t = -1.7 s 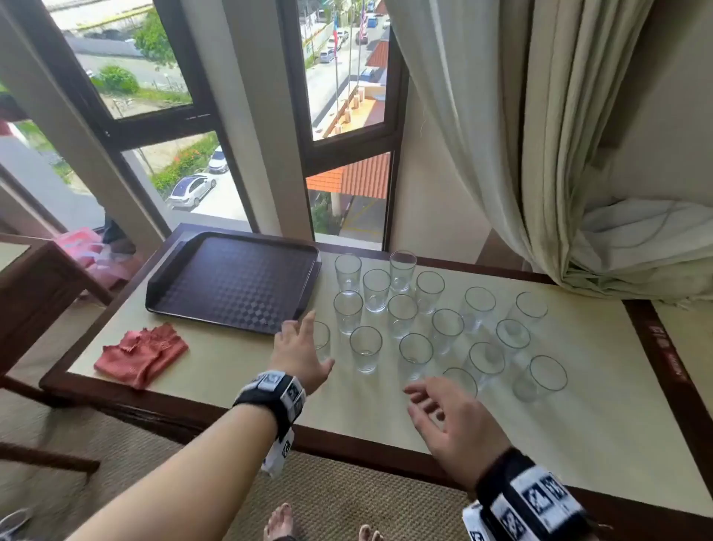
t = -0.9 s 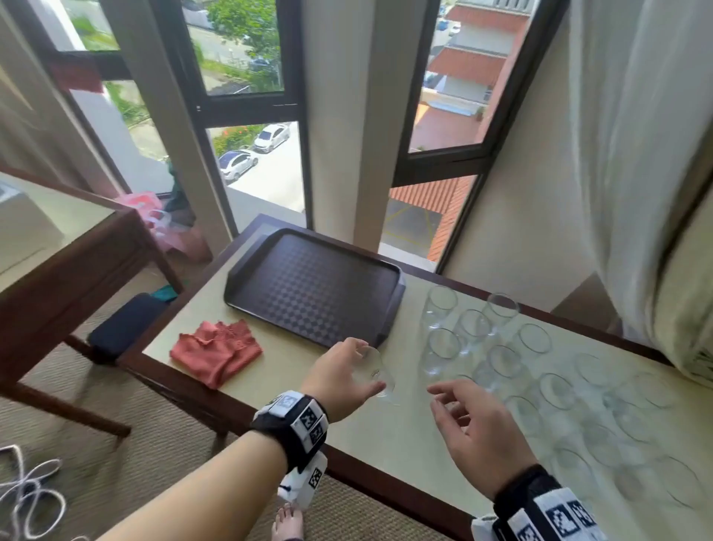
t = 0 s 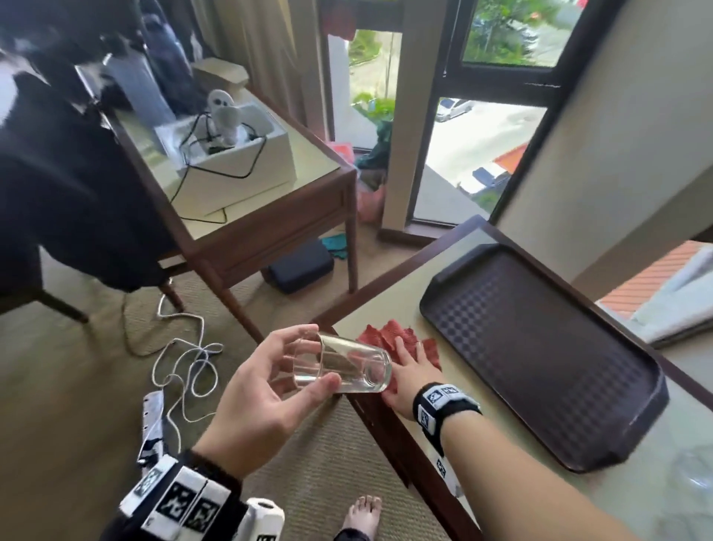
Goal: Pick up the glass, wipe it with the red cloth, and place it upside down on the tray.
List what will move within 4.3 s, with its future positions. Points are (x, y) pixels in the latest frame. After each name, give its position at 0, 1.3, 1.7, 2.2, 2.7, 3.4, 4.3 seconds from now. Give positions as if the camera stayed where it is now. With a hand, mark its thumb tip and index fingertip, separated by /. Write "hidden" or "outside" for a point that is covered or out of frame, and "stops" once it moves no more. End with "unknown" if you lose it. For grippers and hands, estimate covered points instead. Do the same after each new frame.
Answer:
clear drinking glass: (343, 364) outside outside outside outside outside hidden
red cloth: (399, 348) outside outside outside outside outside hidden
right hand: (382, 390)/(373, 346) outside unknown

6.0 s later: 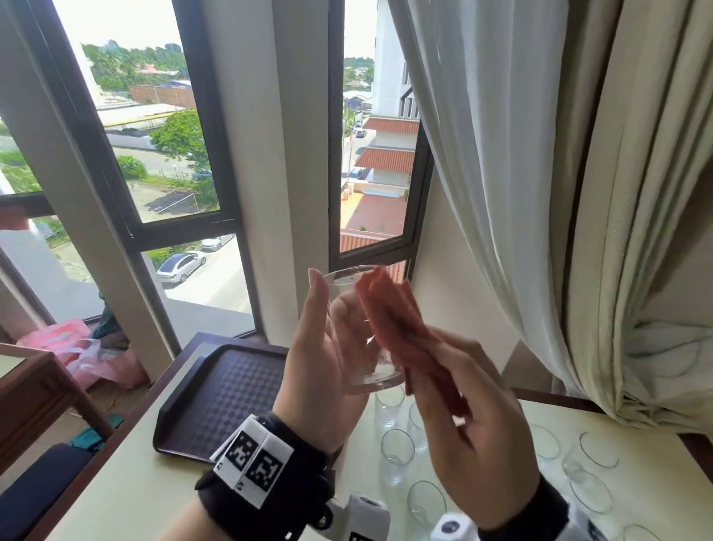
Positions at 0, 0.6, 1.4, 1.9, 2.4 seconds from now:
clear drinking glass: (363, 330) (374, 331) (374, 331) (384, 331) (385, 333)
red cloth: (401, 329) (408, 309) (371, 292) (413, 267) (411, 270)
left hand: (319, 274)/(393, 295) (328, 273)/(400, 290) (367, 294)/(385, 284) (364, 275)/(420, 285) (359, 275)/(408, 284)
right hand: (417, 372)/(408, 340) (423, 351)/(410, 321) (409, 338)/(400, 300) (427, 323)/(418, 288) (430, 328)/(418, 295)

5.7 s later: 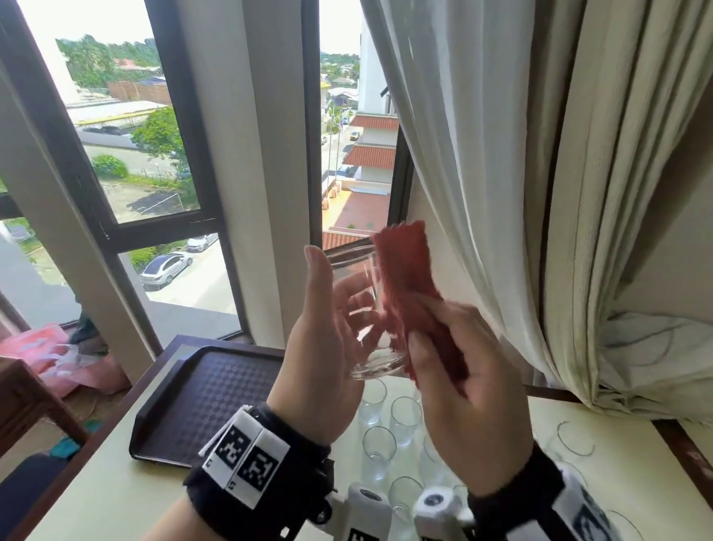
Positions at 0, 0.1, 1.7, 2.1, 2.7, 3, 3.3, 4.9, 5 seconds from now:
clear drinking glass: (365, 312) (376, 317) (408, 336) (391, 329) (369, 319) (385, 340) (392, 337) (479, 334) (477, 339)
red cloth: (411, 292) (413, 262) (444, 300) (414, 346) (410, 332) (382, 287) (427, 303) (565, 334) (533, 306)
left hand: (312, 251)/(395, 283) (326, 252)/(403, 276) (355, 271)/(424, 298) unknown
right hand: (415, 340)/(406, 311) (420, 312)/(408, 277) (464, 341)/(445, 312) (449, 382)/(433, 354) (427, 371)/(415, 342) (427, 340)/(413, 305) (442, 352)/(426, 327) (577, 366)/(573, 308) (560, 338)/(538, 291)

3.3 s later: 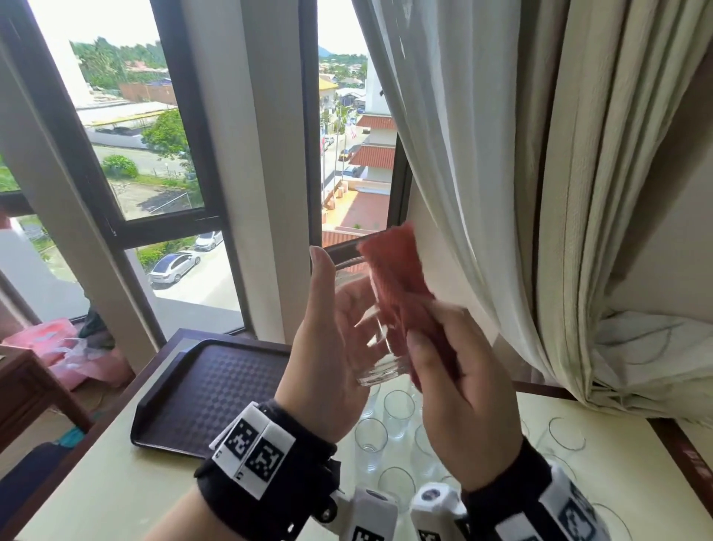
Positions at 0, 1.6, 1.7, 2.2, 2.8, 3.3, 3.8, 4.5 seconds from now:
clear drinking glass: (367, 321) (450, 319) (449, 324) (424, 329) (420, 311) (436, 335) (461, 340) (439, 341)
red cloth: (401, 290) (527, 318) (498, 291) (483, 302) (460, 366) (482, 352) (505, 342) (446, 341)
left hand: (327, 256)/(407, 300) (485, 333)/(416, 296) (482, 342)/(414, 304) (440, 346)/(389, 310) (422, 341)/(375, 296) (441, 369)/(393, 317) (495, 384)/(444, 343) (432, 338)/(456, 347)
right hand: (414, 336)/(400, 312) (538, 348)/(534, 293) (523, 322)/(502, 276) (498, 313)/(472, 272) (489, 317)/(468, 320) (502, 302)/(456, 319) (506, 335)/(498, 298) (467, 392)/(436, 370)

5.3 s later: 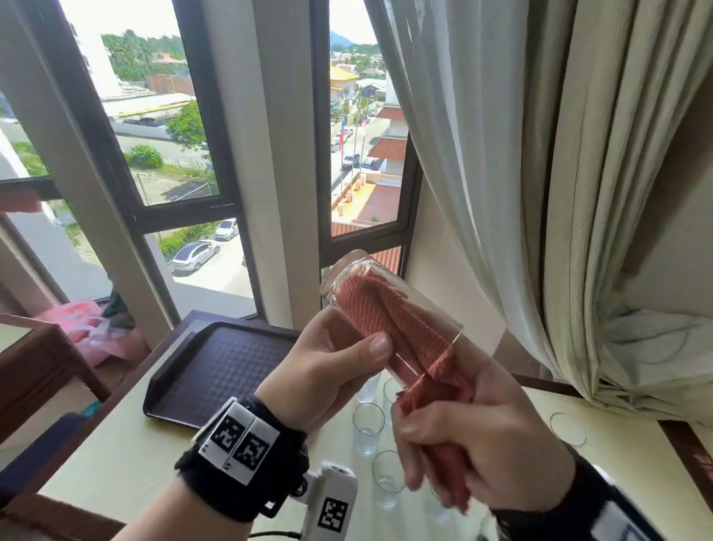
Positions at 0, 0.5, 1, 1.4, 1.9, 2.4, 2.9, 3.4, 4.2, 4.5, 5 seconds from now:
clear drinking glass: (392, 318) (369, 303) (347, 296) (346, 290) (330, 290) (341, 311) (346, 311) (349, 297) (338, 315) (345, 320) (356, 314)
red cloth: (414, 351) (396, 328) (368, 331) (339, 274) (357, 304) (353, 324) (351, 322) (352, 304) (341, 352) (351, 359) (392, 318)
left hand: (397, 327)/(418, 310) (375, 315)/(396, 297) (345, 306)/(365, 296) (356, 291)/(360, 298) (333, 315)/(355, 289) (313, 288)/(347, 289) (321, 297)/(340, 272) (323, 301)/(339, 255) (317, 280)/(340, 282) (327, 294)/(349, 297) (331, 295)/(352, 273)
right hand: (403, 444)/(370, 305) (403, 388)/(359, 295) (341, 353)/(331, 344) (331, 353)/(315, 281) (351, 312)/(349, 291) (322, 361)/(323, 306) (328, 390)/(321, 296) (339, 358)/(306, 306) (340, 380)/(289, 294) (322, 372)/(316, 290) (369, 319)/(374, 315)

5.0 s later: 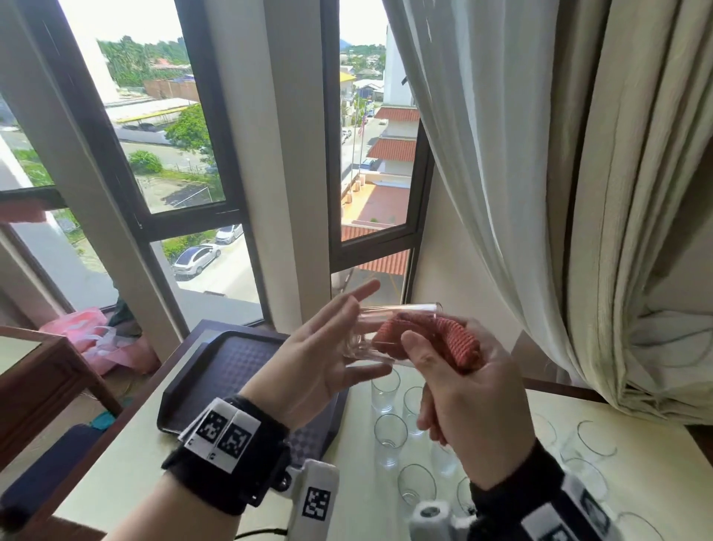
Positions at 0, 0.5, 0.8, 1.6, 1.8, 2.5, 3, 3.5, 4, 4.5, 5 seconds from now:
clear drinking glass: (393, 332) (414, 349) (427, 339) (420, 347) (391, 352) (226, 354) (200, 335) (224, 332) stops
red cloth: (435, 338) (432, 363) (448, 346) (450, 357) (423, 359) (257, 370) (276, 382) (293, 393) (299, 379) (386, 369) (462, 414)
left hand: (367, 314)/(382, 287) (391, 338)/(396, 306) (404, 341)/(402, 290) (398, 356)/(378, 310) (374, 369)/(353, 316) (212, 323)/(217, 344) (218, 337)/(205, 318) (230, 336)/(227, 318) (245, 328)/(225, 303) (368, 435)/(368, 394) (400, 448)/(389, 408)
right hand: (410, 339)/(414, 334) (399, 401)/(390, 335) (439, 393)/(413, 358) (460, 388)/(422, 357) (424, 403)/(384, 369) (233, 390)/(239, 373) (263, 397)/(268, 391) (282, 406)/(285, 398) (284, 382)/(295, 385) (372, 363)/(393, 369) (451, 412)/(460, 416)

